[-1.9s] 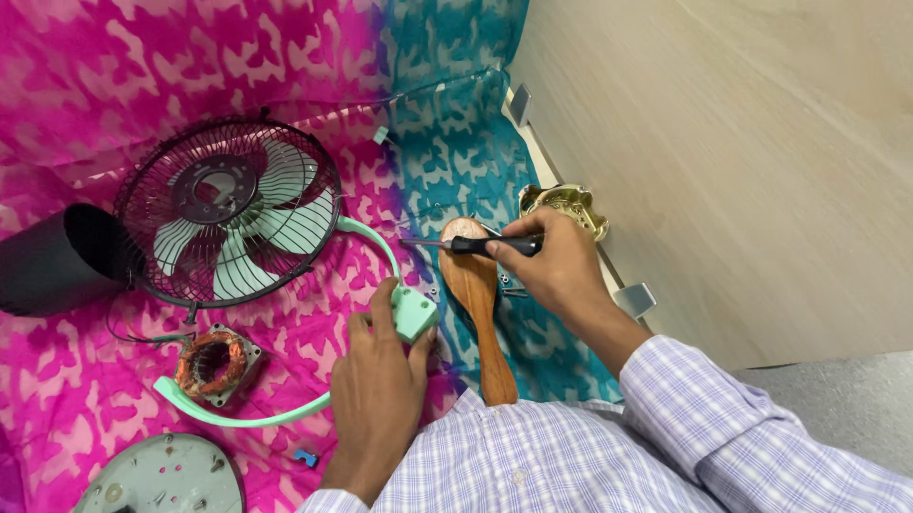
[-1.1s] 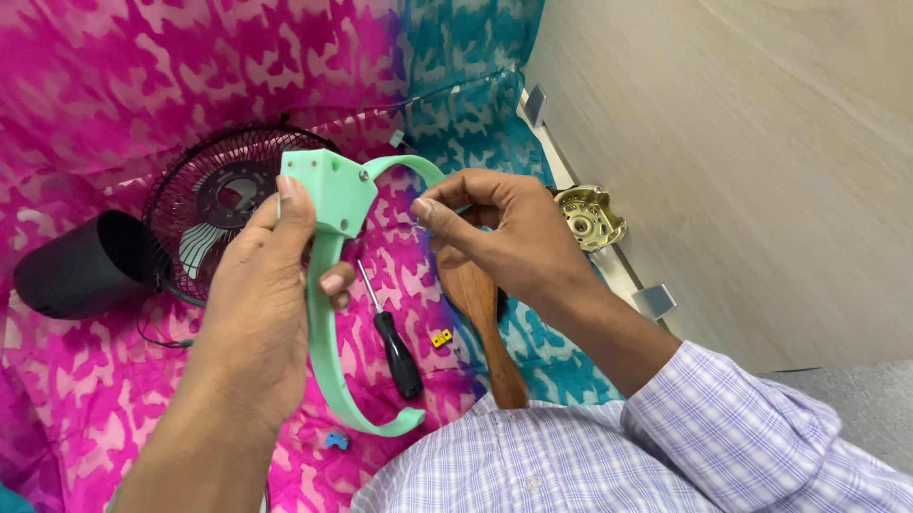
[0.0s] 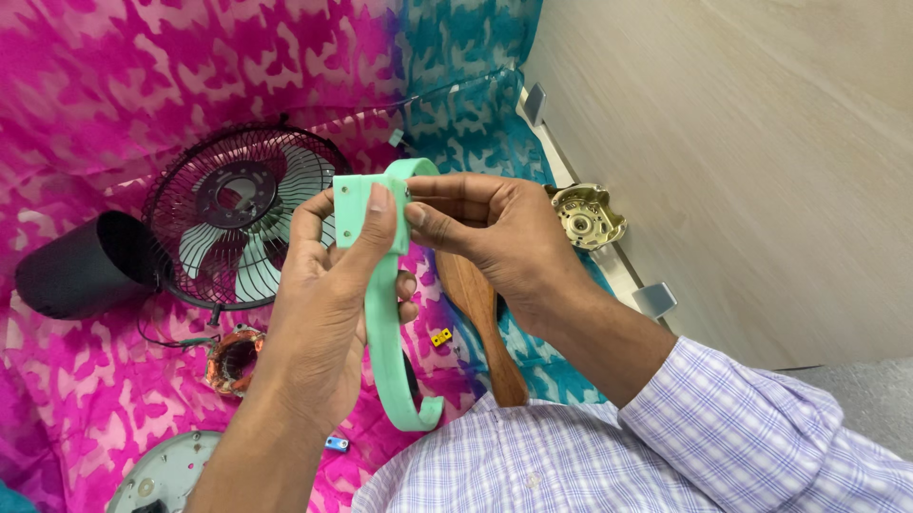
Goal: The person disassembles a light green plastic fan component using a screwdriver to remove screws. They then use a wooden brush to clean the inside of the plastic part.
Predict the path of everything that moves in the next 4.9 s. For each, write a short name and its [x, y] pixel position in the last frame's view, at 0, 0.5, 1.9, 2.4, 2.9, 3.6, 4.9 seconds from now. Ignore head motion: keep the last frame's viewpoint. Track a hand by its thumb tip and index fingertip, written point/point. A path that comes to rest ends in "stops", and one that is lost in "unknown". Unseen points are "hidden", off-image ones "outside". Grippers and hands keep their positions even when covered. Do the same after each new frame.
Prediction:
left hand: [380, 197]/[366, 194] [396, 191]/[376, 205] [397, 181]/[369, 191] [395, 179]/[372, 193] [406, 183]/[380, 199] [410, 169]/[377, 185] [418, 172]/[378, 178]
right hand: [415, 219]/[407, 192] [419, 197]/[397, 192] [429, 180]/[407, 188] [431, 187]/[413, 198] [439, 205]/[428, 199] [426, 196]/[426, 180] [435, 190]/[433, 181]

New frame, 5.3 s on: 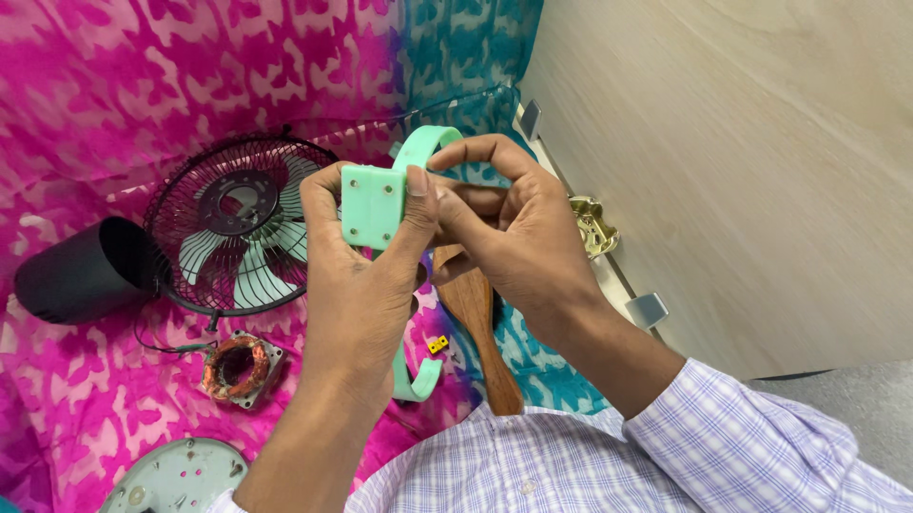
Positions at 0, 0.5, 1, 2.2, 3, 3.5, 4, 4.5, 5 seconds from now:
light green curved plastic fan bracket: [375, 212] [371, 210] [374, 207] [318, 204] [399, 271] [420, 292] [411, 278] [412, 276] [351, 240]
left hand: [418, 174]/[380, 178] [412, 174]/[376, 181] [417, 170]/[379, 175] [358, 162]/[323, 174] [426, 296]/[365, 228] [420, 320]/[392, 260] [427, 321]/[380, 241] [414, 276]/[405, 237] [377, 257]/[343, 202]
right hand: [430, 192]/[433, 173] [436, 194]/[428, 172] [437, 188]/[433, 161] [510, 159]/[495, 179] [425, 218]/[408, 252] [417, 259]/[419, 280] [419, 275]/[420, 259] [421, 291]/[406, 244] [469, 222]/[416, 253]

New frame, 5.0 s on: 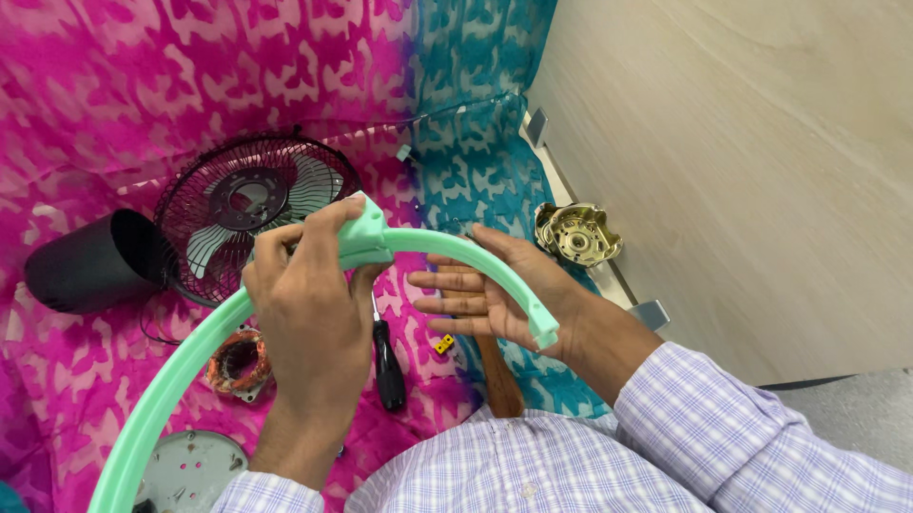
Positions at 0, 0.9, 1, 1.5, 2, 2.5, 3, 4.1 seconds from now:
light green curved plastic fan bracket: [362, 238] [364, 249] [364, 252] [336, 227] [385, 268] [429, 318] [443, 325] [448, 325]
black-handled screwdriver: [384, 346] [384, 346] [384, 346] [391, 324] [471, 265] [496, 244] [489, 255] [461, 243]
left hand: [387, 256]/[357, 201] [326, 244]/[373, 259] [326, 256]/[368, 257] [314, 246]/[354, 241] [377, 278]/[404, 264] [413, 329]/[406, 314] [416, 329]/[412, 331] [444, 338]/[441, 320]
right hand: [475, 225]/[423, 254] [441, 283]/[428, 294] [428, 337]/[401, 304] [421, 406]/[394, 361] [491, 273]/[488, 271] [510, 235]/[504, 251] [490, 257]/[494, 277] [439, 283]/[471, 258]

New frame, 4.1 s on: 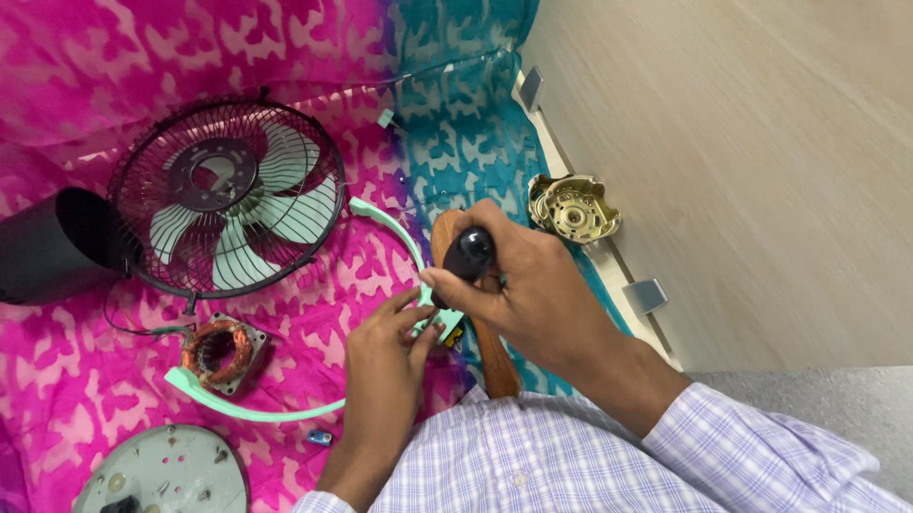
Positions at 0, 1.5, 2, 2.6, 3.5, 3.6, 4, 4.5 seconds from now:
light green curved plastic fan bracket: [438, 316] [434, 282] [445, 283] [448, 299] [455, 292] stops
black-handled screwdriver: [458, 269] [476, 254] [486, 253] [452, 267] [432, 256] [427, 258] [423, 273] [453, 247]
left hand: [434, 331]/[431, 311] [402, 326]/[413, 308] [432, 331]/[429, 325] [436, 315]/[441, 288] [445, 283]/[449, 271] [446, 285]/[446, 276] [438, 285]/[443, 276] [449, 270]/[436, 205]
right hand: [428, 280]/[464, 250] [468, 237]/[492, 204] [475, 232]/[500, 200] [440, 277]/[440, 252] [424, 276]/[402, 212] [445, 271]/[402, 224] [397, 311]/[373, 236] [454, 253]/[419, 203]

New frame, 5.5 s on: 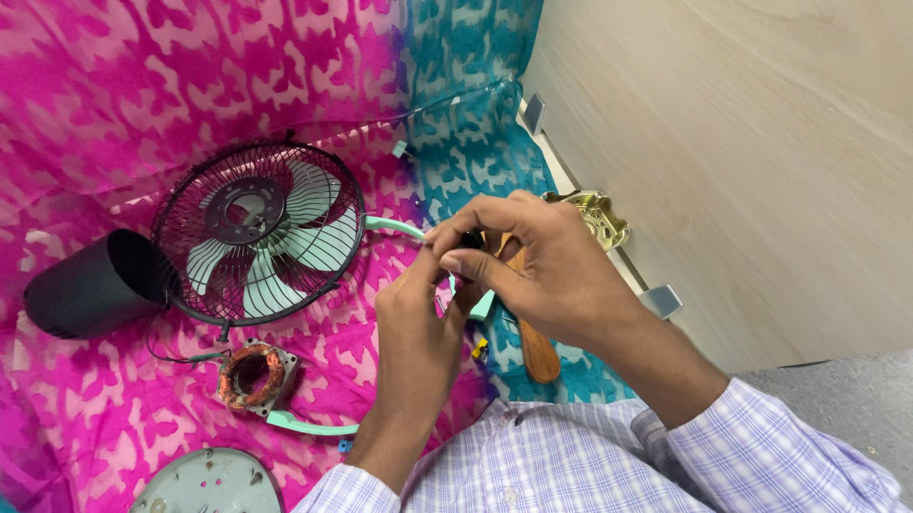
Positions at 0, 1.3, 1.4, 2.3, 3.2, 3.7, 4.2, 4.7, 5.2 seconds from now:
left hand: [476, 277]/[461, 244] [464, 287]/[454, 235] [461, 282]/[455, 240] [467, 279]/[445, 232] [462, 275]/[459, 227] [476, 288]/[464, 245] [470, 275]/[460, 223] [483, 281]/[451, 231] [473, 276]/[452, 243]
right hand: [450, 267]/[447, 249] [467, 247]/[429, 202] [463, 256]/[421, 214] [439, 272]/[433, 240] [468, 242]/[437, 218] [464, 262]/[435, 233] [491, 239]/[459, 211] [471, 243]/[470, 212] [456, 281]/[435, 242]

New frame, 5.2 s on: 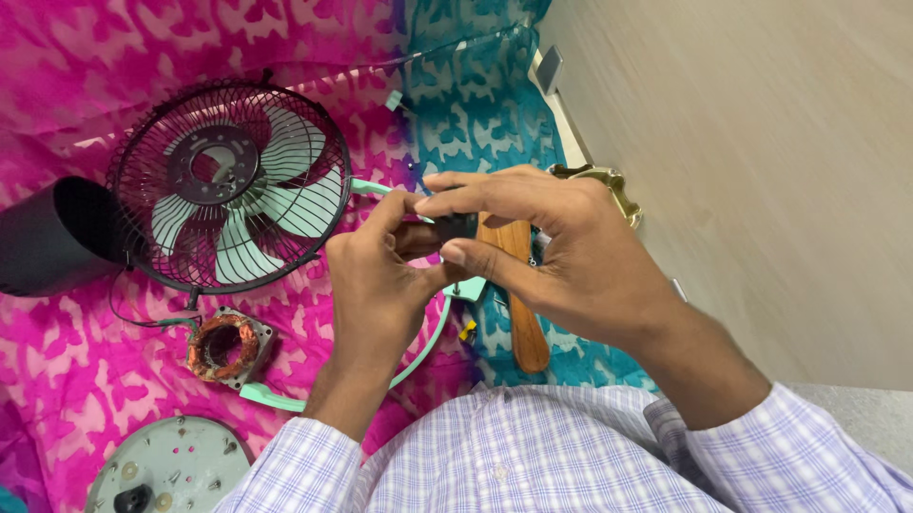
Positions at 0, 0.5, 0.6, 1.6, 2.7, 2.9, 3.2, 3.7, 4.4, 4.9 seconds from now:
black-handled screwdriver: [452, 234] [467, 228] [471, 227] [483, 227] [474, 224] [493, 238] [487, 230] [483, 231] [487, 240] [474, 228]
left hand: [474, 254]/[452, 215] [476, 247]/[456, 191] [483, 252]/[460, 195] [486, 255]/[470, 198] [482, 254]/[459, 200] [505, 281]/[498, 219] [491, 253]/[472, 202] [484, 258]/[468, 197] [507, 269]/[486, 204] [489, 259]/[462, 190]
right hand: [454, 260]/[432, 213] [461, 252]/[434, 189] [469, 227]/[446, 187] [482, 216]/[480, 175] [480, 251]/[481, 228] [499, 227]/[503, 199] [484, 235]/[466, 204] [479, 250]/[472, 188] [473, 250]/[471, 223] [474, 246]/[462, 207]

